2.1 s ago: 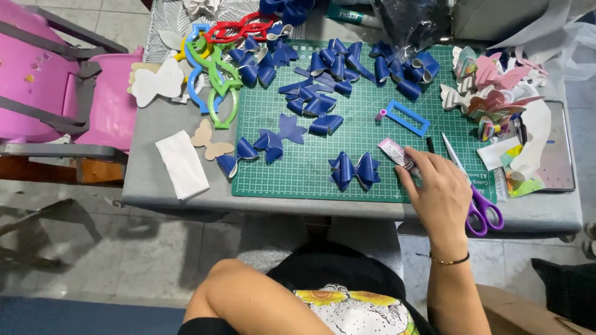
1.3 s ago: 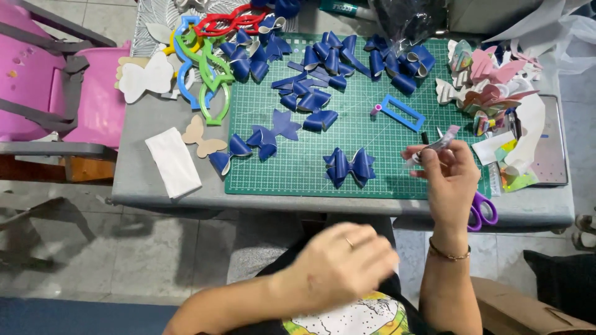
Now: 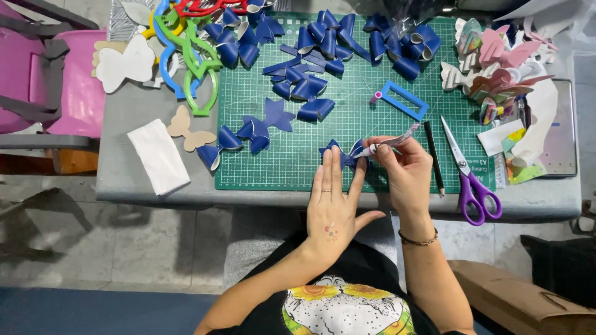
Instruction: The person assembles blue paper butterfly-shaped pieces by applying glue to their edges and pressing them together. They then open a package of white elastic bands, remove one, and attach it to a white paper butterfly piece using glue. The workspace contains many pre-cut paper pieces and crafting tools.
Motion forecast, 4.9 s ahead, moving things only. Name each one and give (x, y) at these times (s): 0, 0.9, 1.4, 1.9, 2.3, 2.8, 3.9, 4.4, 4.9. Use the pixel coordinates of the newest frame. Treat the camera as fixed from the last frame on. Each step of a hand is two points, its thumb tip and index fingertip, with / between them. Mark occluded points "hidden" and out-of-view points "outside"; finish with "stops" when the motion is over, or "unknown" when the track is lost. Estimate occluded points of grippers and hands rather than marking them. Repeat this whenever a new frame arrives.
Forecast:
pink and white glue tube: (389, 143) (378, 140) (379, 140) (378, 140) (382, 141) (419, 128) (416, 147) stops
large blue bow with tails: (346, 155) (347, 156) (347, 156) (346, 157) (347, 156) (348, 158) (354, 176) (354, 176) (360, 169)
small blue looped bow piece: (253, 133) (253, 133) (253, 133) (253, 133) (253, 133) (253, 133) (262, 128) (367, 164) (355, 155)
left hand: (388, 214)/(363, 159) (380, 212)/(367, 161) (380, 212)/(366, 160) (378, 213)/(366, 162) (377, 213)/(367, 162) (382, 211)/(370, 162) (261, 138)/(258, 133) (360, 165)/(361, 153) (350, 153)/(340, 162)
right hand: (378, 142)/(377, 139) (367, 143)/(369, 143) (366, 143)/(368, 144) (367, 144)/(370, 144) (370, 143)/(373, 145) (414, 134)/(411, 135) (418, 164)/(419, 167) (380, 160)/(374, 151) (365, 155)/(368, 138)

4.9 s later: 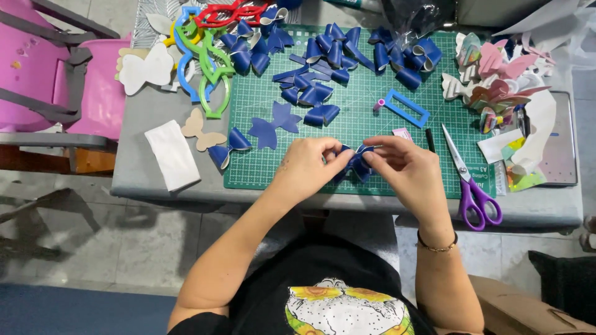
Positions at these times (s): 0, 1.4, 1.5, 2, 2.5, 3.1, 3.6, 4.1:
left hand: (349, 154)/(340, 163) (347, 162)/(332, 171) (347, 162)/(332, 172) (346, 161)/(332, 173) (349, 163)/(345, 163) (357, 204)/(352, 164) (345, 209)/(352, 164) (337, 196)/(353, 164)
right hand: (364, 155)/(366, 140) (360, 162)/(369, 135) (360, 163)/(369, 136) (356, 164)/(367, 151) (359, 161)/(356, 161) (349, 193)/(355, 161) (356, 216)/(357, 161) (360, 215)/(357, 162)

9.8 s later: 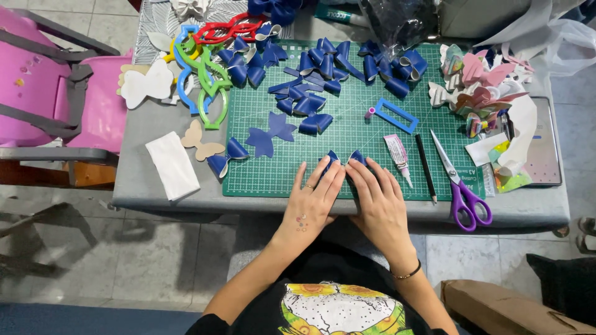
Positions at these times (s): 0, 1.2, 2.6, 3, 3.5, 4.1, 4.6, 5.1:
pink and white glue tube: (398, 156) (398, 156) (398, 156) (392, 149) (391, 147) (361, 158) stops
large blue bow with tails: (345, 165) (339, 171) (272, 176) stops
small blue looped bow piece: (345, 161) (346, 167) (280, 171) stops
flat blue bow-tail cutout: (271, 134) (271, 134) (271, 134) (271, 134) (271, 134) (338, 168) stops
left hand: (330, 214)/(345, 169) (357, 203)/(344, 167) (278, 175)/(277, 166) (309, 200)/(313, 175) (372, 221)/(346, 173) (370, 219)/(349, 175) stops
right hand: (356, 217)/(348, 166) (357, 206)/(348, 163) (374, 165)/(371, 151) (396, 152)/(399, 150) (390, 150)/(385, 142) (354, 156)/(355, 158) stops

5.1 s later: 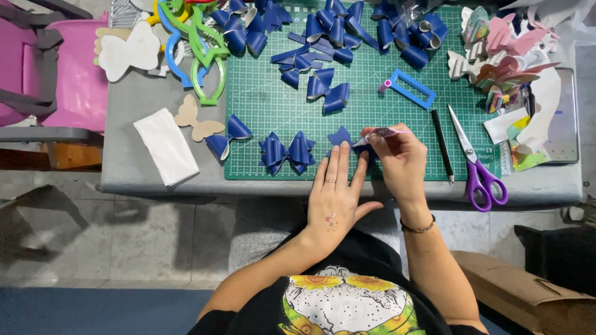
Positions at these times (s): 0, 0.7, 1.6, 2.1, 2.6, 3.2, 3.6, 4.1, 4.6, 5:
pink and white glue tube: (382, 134) (384, 135) (408, 135) (429, 139) stops
blue looped bow piece: (328, 90) (328, 90) (328, 90) (328, 90) (354, 117) (360, 146) (359, 143) (357, 145) stops
left hand: (384, 204)/(365, 156) (383, 204)/(365, 155) (387, 211)/(368, 157) (363, 194)/(346, 155) (351, 122)/(335, 91) (356, 146)/(344, 140) (350, 141)/(340, 139) (346, 143)/(334, 143) stops
right hand: (368, 133)/(369, 137) (374, 134)/(374, 137) (407, 134)/(418, 123) (323, 103)/(345, 66) (357, 122)/(373, 81) (369, 149)/(375, 142) (368, 147)/(376, 130) (367, 148)/(370, 126) (365, 149)/(370, 124) (362, 151)/(370, 127)

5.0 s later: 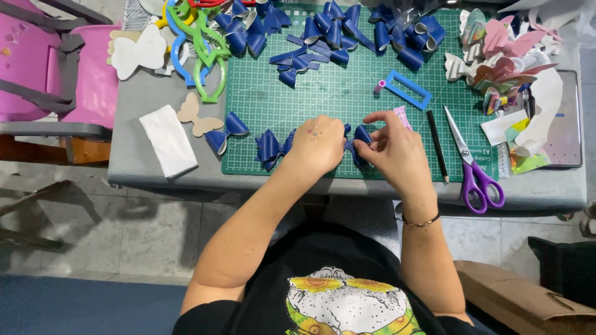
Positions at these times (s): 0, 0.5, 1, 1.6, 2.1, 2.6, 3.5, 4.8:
flat blue bow-tail cutout: (352, 152) (357, 153) (349, 142) stops
left hand: (339, 141)/(331, 144) (337, 126)/(342, 123) (342, 162)/(349, 145) (360, 187)/(350, 144) (350, 203)/(349, 146) stops
right hand: (357, 147)/(366, 124) (359, 146)/(370, 133) (355, 158)/(352, 145) (349, 186)/(350, 142) (336, 202)/(354, 142) (339, 201)/(353, 143) stops

